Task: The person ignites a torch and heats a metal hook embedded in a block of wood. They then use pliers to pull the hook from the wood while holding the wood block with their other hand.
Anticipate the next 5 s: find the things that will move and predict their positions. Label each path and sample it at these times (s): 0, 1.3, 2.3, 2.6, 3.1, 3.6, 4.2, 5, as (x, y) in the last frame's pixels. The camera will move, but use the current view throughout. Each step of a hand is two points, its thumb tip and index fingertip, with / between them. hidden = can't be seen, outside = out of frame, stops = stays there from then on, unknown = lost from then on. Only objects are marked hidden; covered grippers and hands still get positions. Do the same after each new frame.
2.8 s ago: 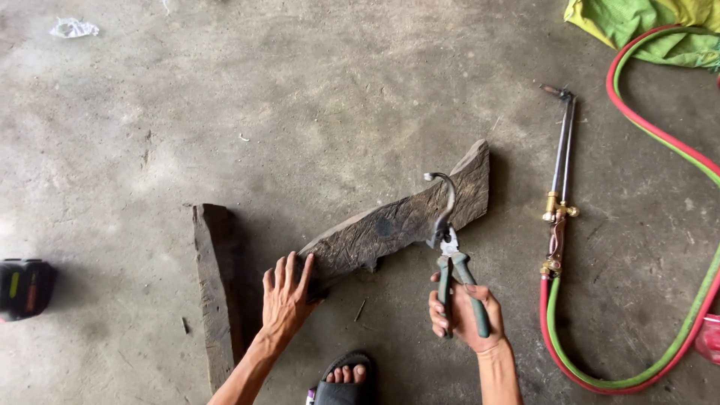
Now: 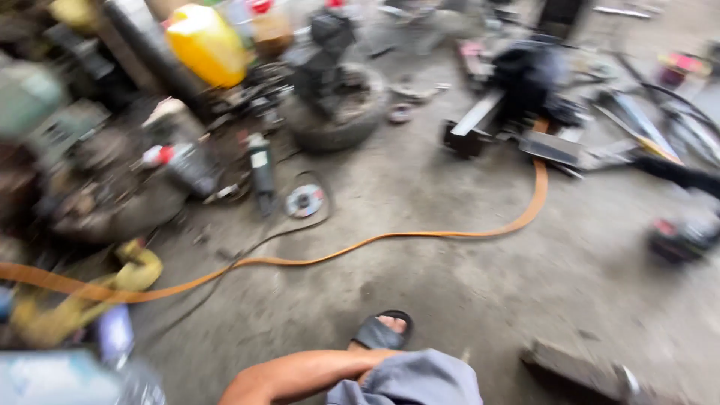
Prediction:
long weathered wooden plank: hidden outside (594, 289) (578, 346) (539, 326) (538, 327) (536, 321) (553, 330)
green-handled pliers: hidden (567, 388) (569, 392) (570, 396) (577, 398) stops
curved metal hook: hidden (610, 345) (596, 347) (595, 362) (602, 351) (599, 347) stops
left hand: (418, 371)/(405, 341) outside (447, 337)/(463, 331) (511, 356)/(512, 344) (475, 356)/(473, 349) (466, 350)/(475, 350) (549, 242)/(578, 258) (479, 310)/(484, 303)

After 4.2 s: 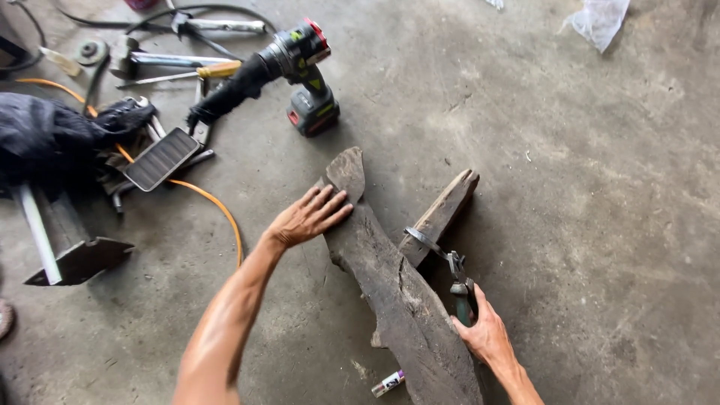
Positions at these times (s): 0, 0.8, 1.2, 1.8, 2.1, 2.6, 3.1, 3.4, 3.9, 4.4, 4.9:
long weathered wooden plank: (388, 281) (402, 291) (409, 261) (370, 309) (328, 252) (409, 293) (341, 299) (333, 306) (345, 267) (323, 268) (349, 274)
green-handled pliers: (461, 292) (462, 295) (456, 290) (471, 291) (479, 292) (481, 287) (487, 300) (481, 298) (478, 299) (476, 302) (494, 296)
curved metal hook: (430, 244) (438, 250) (441, 253) (454, 259) (460, 256) (467, 255) (451, 254) (438, 253) (431, 249) (438, 251) (450, 253)
left hand: (322, 217)/(349, 208) (354, 368)/(350, 338) outside/(319, 370) (346, 376)/(313, 336) outside (363, 367)/(344, 336) (292, 399)/(282, 374) (303, 380)/(288, 356) (345, 393)/(311, 367) (331, 396)/(323, 393) outside/(335, 403)
right hand: (451, 319)/(472, 282) (455, 325)/(476, 286) (449, 318)/(474, 282) (470, 325)/(483, 284) (479, 325)/(484, 286) (479, 324)/(485, 288) (482, 313)/(468, 302) (478, 316)/(465, 303) (472, 317)/(460, 301) (470, 318)/(460, 299) (491, 310)/(474, 295)

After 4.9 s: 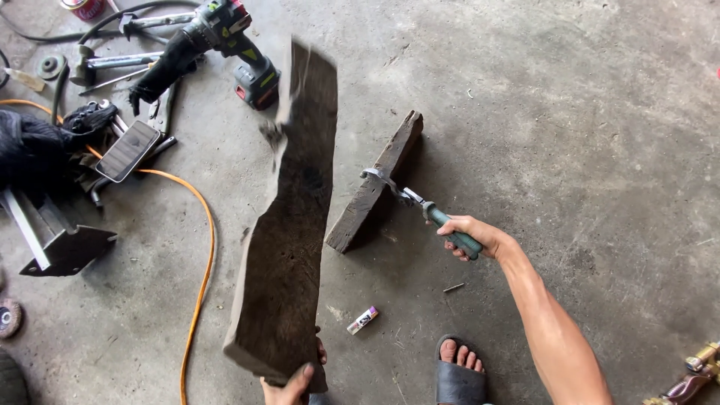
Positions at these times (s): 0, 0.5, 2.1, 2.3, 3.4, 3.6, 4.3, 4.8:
long weathered wooden plank: (295, 214) (357, 177) (373, 184) (302, 176) (281, 209) (264, 225) (274, 229) (281, 229)
green-handled pliers: (442, 220) (441, 211) (454, 204) (451, 207) (490, 207) (486, 219) (470, 195) (469, 184)
curved metal hook: (387, 182) (387, 180) (408, 171) (396, 171) (416, 166) stops
left hand: (314, 363)/(302, 329) (359, 324)/(333, 296) (365, 312)/(344, 287) (337, 314)/(326, 308) (305, 316)/(302, 312) (276, 333)/(291, 315) (285, 333)/(308, 320) (292, 337)/(307, 318)
right hand: (438, 232)/(428, 225) (444, 225)/(434, 206) (447, 217)/(440, 212) (449, 217)/(445, 211) (483, 220)/(475, 211) (491, 226)/(466, 227) (472, 215)/(466, 204) (479, 204)/(462, 189)

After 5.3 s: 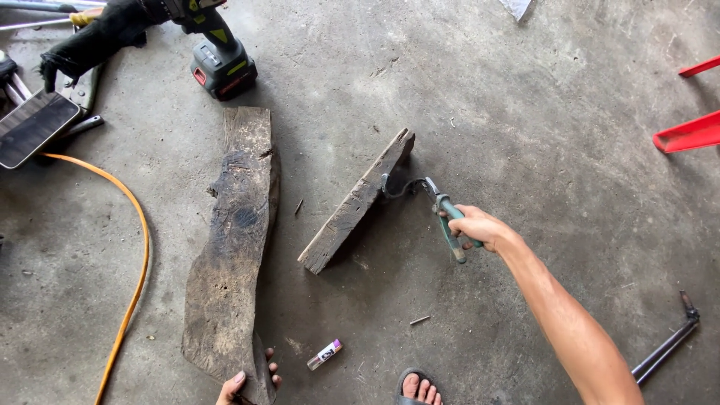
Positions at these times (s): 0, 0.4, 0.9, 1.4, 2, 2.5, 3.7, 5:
long weathered wooden plank: (236, 245) (237, 246) (234, 246) (237, 249) (234, 247) (236, 243) (233, 247) (254, 221)
green-handled pliers: (448, 214) (448, 209) (456, 197) (404, 253) (435, 280) (422, 291) (426, 298) (422, 252)
curved metal hook: (398, 194) (407, 204) (424, 178) (358, 218) (371, 252) (372, 250) (379, 232) (354, 227)
left hand: (241, 375)/(259, 350) (242, 372)/(260, 347) (243, 372)/(259, 348) (248, 374)/(264, 349) (246, 377)/(261, 349) (247, 375)/(260, 347) (245, 374)/(260, 347) outside/(298, 395)
right hand: (454, 232)/(439, 218) (443, 225)/(446, 218) (454, 223)/(465, 211) (416, 253)/(410, 253) (447, 310)/(440, 283) (424, 316)/(432, 307) (427, 315)/(432, 323) (418, 263)/(439, 269)

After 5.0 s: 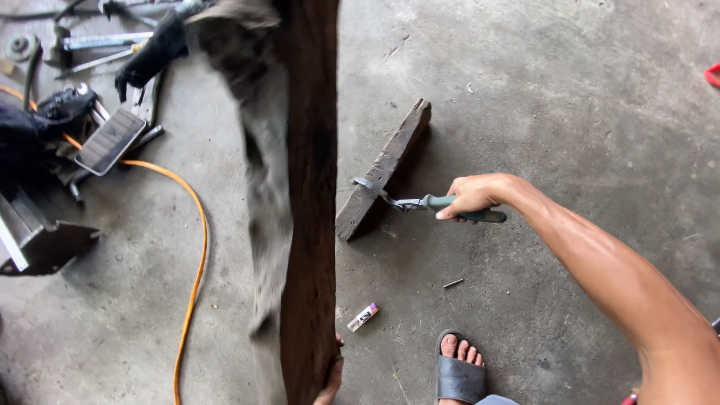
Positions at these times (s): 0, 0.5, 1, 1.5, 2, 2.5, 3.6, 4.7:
long weathered wooden plank: (287, 191) (310, 181) (192, 166) (255, 184) (366, 192) (95, 303) (292, 221) (359, 187)
curved metal hook: (377, 191) (384, 191) (383, 189) (386, 184) (389, 184) (386, 183) (375, 176) hidden
left hand: (341, 358)/(337, 342) (336, 343)/(326, 332) (343, 372)/(322, 366) (310, 375)/(304, 329) (355, 326)/(338, 307) (232, 397)/(255, 365) (276, 335)/(304, 317) (337, 322)/(325, 297)
right hand: (439, 216)/(460, 220) (434, 216)/(460, 216) (437, 213)/(460, 220) (433, 213)/(457, 217) (433, 208)/(460, 212) (434, 208)/(459, 211) (427, 204)/(453, 203) (423, 198)/(430, 193)

